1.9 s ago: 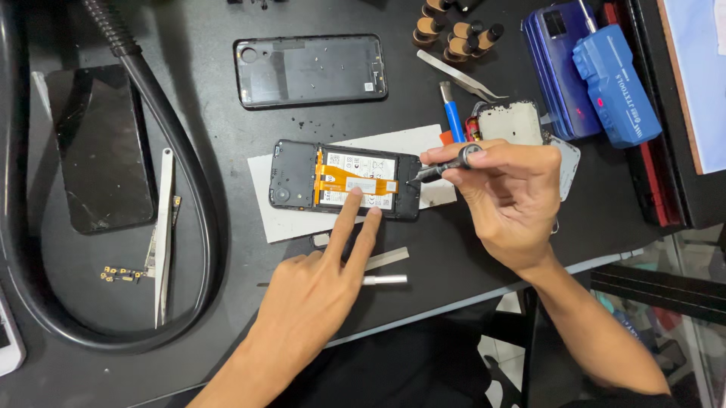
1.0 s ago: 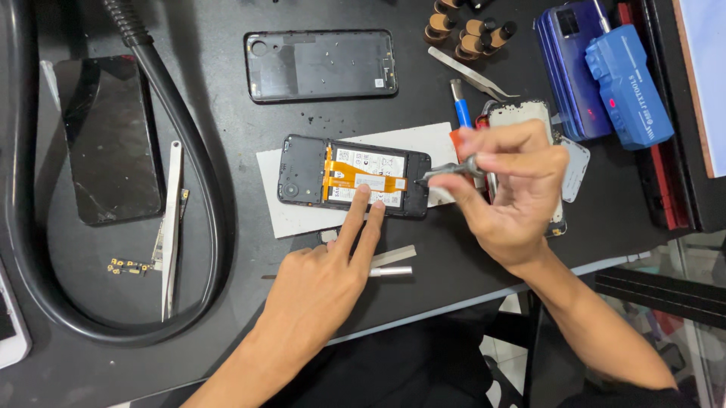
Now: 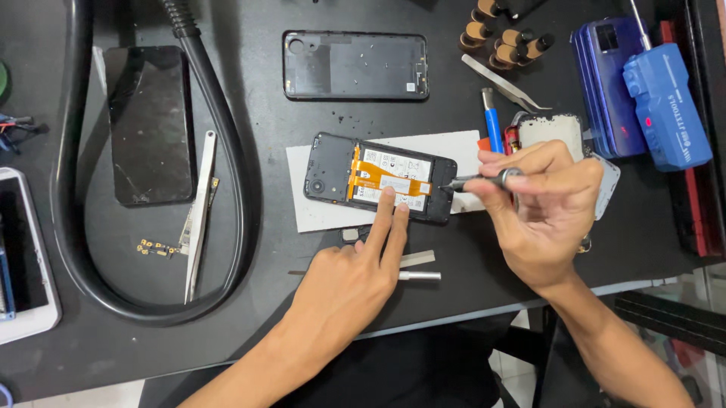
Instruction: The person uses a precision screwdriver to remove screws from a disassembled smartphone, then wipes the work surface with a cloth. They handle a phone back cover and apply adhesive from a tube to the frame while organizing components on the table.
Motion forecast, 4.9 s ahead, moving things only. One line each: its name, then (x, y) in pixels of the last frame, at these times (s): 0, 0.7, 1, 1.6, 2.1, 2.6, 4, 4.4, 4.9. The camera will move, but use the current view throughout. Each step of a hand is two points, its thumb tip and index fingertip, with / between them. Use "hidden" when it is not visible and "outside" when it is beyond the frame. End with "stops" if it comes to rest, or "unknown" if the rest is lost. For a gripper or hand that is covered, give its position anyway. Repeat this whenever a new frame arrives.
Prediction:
precision screwdriver: (481, 180) (474, 161) (468, 32) (456, 62) (541, 200) (541, 222) (388, 189) (385, 185) (382, 179)
silver craft knife: (404, 275) (404, 275) (404, 275) (340, 233) (324, 263) (309, 274) (336, 255) stops
left hand: (357, 250)/(391, 204) (368, 250)/(392, 203) (368, 255)/(399, 203) (362, 203)/(357, 183) (405, 262)/(379, 228) (382, 249)/(383, 229) (317, 229)/(341, 194) stops
right hand: (479, 184)/(527, 167) (481, 163)/(508, 137) (480, 30)/outside (487, 43)/(543, 11) (591, 192)/(582, 192) (592, 214)/(585, 206) (413, 190)/(426, 175) (398, 203)/(411, 181) (390, 194)/(403, 176)

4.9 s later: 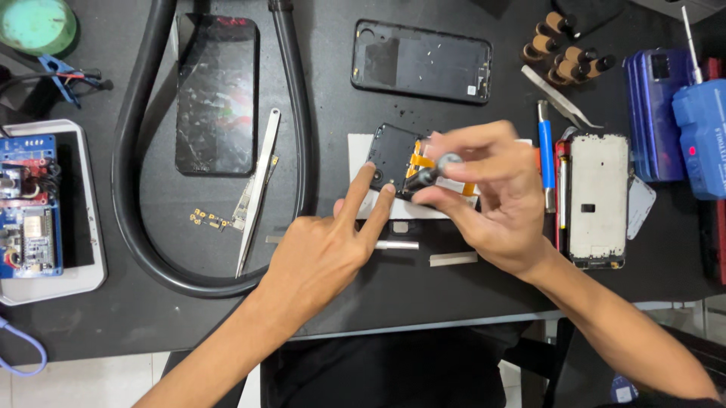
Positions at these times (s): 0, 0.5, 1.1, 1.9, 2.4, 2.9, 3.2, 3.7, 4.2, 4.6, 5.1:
precision screwdriver: (429, 175) (430, 183) (431, 177) (426, 176) (531, 60) (473, 49) (539, 110) (532, 140) (544, 162) (556, 170) (584, 246)
silver craft knife: (381, 244) (381, 244) (381, 244) (381, 244) (381, 244) (389, 101) (374, 126) (383, 170) (386, 189) (380, 181) (373, 165)
left hand: (344, 216)/(379, 185) (341, 215)/(377, 184) (337, 213)/(376, 184) (334, 211)/(373, 182) (344, 207)/(365, 176) (358, 108)/(374, 64) (403, 145)/(414, 119) (439, 197)/(426, 176) (449, 208)/(430, 186) (429, 197)/(430, 184) (430, 204)/(442, 196)
right hand: (432, 191)/(454, 173) (424, 191)/(453, 176) (423, 188)/(451, 173) (431, 181)/(442, 172) (549, 52)/(619, 23) (478, 43)/(526, 18) (584, 96)/(615, 73) (585, 123)/(611, 105) (592, 149)/(644, 132) (614, 166)/(669, 153) (663, 261)/(643, 233)

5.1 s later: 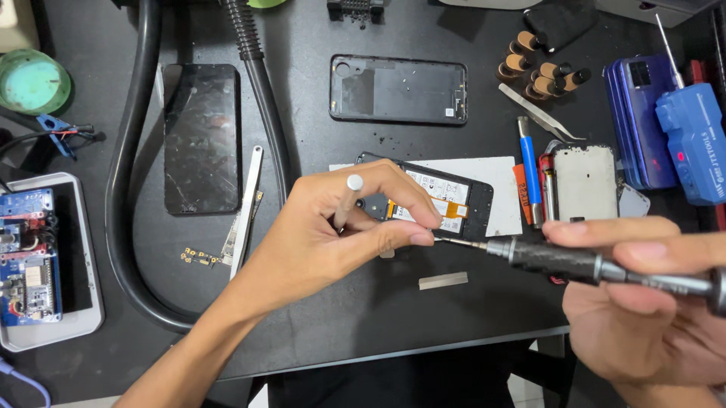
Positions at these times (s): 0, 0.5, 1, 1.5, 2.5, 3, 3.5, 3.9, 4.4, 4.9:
precision screwdriver: (573, 264) (515, 236) (422, 135) (385, 166) (434, 161) (439, 165) (422, 135) (384, 160) (385, 157) (391, 151)
silver craft knife: (346, 204) (344, 210) (329, 167) (324, 218) (333, 167) (325, 160) (300, 153) (349, 252) (260, 255) (269, 204)
left hand: (414, 231)/(426, 222) (400, 209)/(400, 199) (352, 165)/(337, 151) (322, 225)/(352, 196) (367, 180)/(363, 170) (374, 188)/(370, 185) (306, 166)/(325, 134) (316, 267)/(334, 227) (251, 238)/(261, 232) (269, 241)/(280, 228)
right hand: (651, 278)/(632, 248) (542, 237)/(554, 210) (438, 135)/(476, 114) (401, 170)/(416, 150) (459, 156)/(508, 137) (458, 160)/(522, 140) (441, 133)/(473, 108) (401, 163)/(414, 143) (403, 157)/(420, 138) (408, 152)/(424, 130)

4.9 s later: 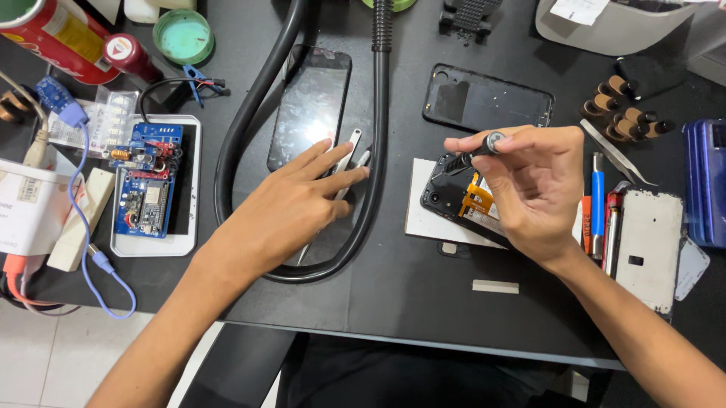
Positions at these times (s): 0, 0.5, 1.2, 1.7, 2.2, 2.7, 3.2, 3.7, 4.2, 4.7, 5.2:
precision screwdriver: (467, 156) (459, 161) (457, 167) (457, 154) (458, 165) (455, 166) (445, 165) (442, 161) (548, 88) (536, 79) (610, 198)
silver craft knife: (349, 179) (345, 193) stops
left hand: (331, 216)/(341, 207) (411, 243)/(432, 194) (417, 245)/(434, 198) (417, 246)/(433, 198) (417, 249)/(433, 199) (418, 248)/(433, 199) (414, 253)/(430, 199) (408, 253)/(425, 199) (411, 239)/(420, 195) (447, 211)/(447, 189) (493, 225)/(484, 201)
right hand: (482, 160)/(506, 142) (475, 165)/(498, 148) (462, 175)/(492, 154) (455, 169)/(489, 144) (453, 173)/(488, 149) (457, 165)/(486, 148) (456, 165)/(473, 153) (443, 173)/(458, 159) (544, 95)/(612, 65) (535, 78)/(585, 47) (650, 185)/(715, 165)

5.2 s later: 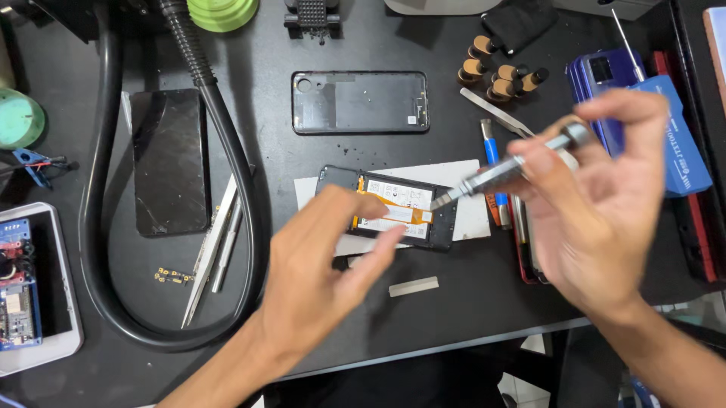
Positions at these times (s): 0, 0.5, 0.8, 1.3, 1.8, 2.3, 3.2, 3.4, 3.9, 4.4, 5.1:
precision screwdriver: (505, 170) (550, 231) (560, 252) (600, 316) (635, 301) (688, 240) (658, 245) (640, 239) (624, 237) (618, 241) (539, 271)
left hand: (397, 230)/(376, 211) (448, 290)/(423, 278) (439, 284)/(419, 281) (433, 315)/(429, 299) (413, 291)/(415, 284) (448, 172)/(445, 160) (341, 76)/(348, 68) (326, 85)/(333, 78) (351, 91)/(356, 85) (400, 165)/(399, 177) (417, 249)/(419, 261)
right hand: (534, 150)/(591, 113) (595, 222)/(659, 186) (605, 244)/(683, 213) (675, 337)/(651, 303) (695, 315)/(682, 285) outside (697, 264)/(686, 257) (684, 259)/(668, 250) (665, 254)/(654, 245) (653, 257)/(646, 254) (579, 278)/(673, 263)

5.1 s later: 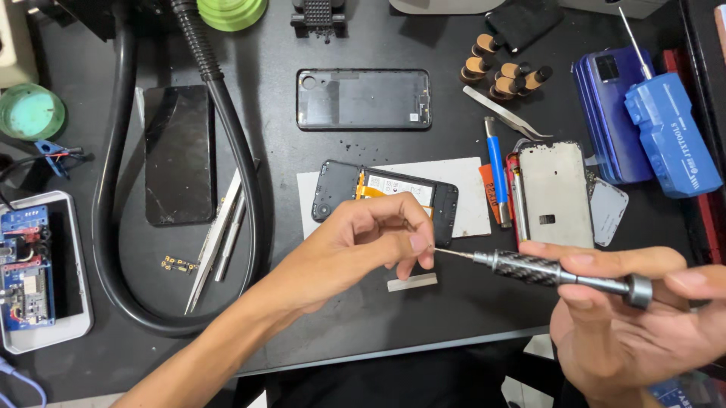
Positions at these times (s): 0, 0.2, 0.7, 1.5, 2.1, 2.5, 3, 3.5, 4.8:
precision screwdriver: (542, 271) (535, 268) (544, 239) (693, 244) (639, 235) (619, 233) (607, 231) (607, 231) (677, 238)
left hand: (418, 244)/(420, 257) (419, 244)/(420, 256) (420, 261)/(434, 254) (458, 141)/(452, 131) (358, 100)/(356, 94) (346, 94)/(353, 86) (350, 89)/(350, 84) (406, 165)/(399, 161) (452, 139)/(464, 121)
right hand: (583, 278)/(680, 264) (574, 270)/(667, 262) (585, 233)/(644, 214) outside/(724, 263) (680, 250)/(675, 249) (657, 240)/(653, 244) (643, 232)/(645, 241) (643, 234)/(642, 240) (712, 247)/(705, 247)

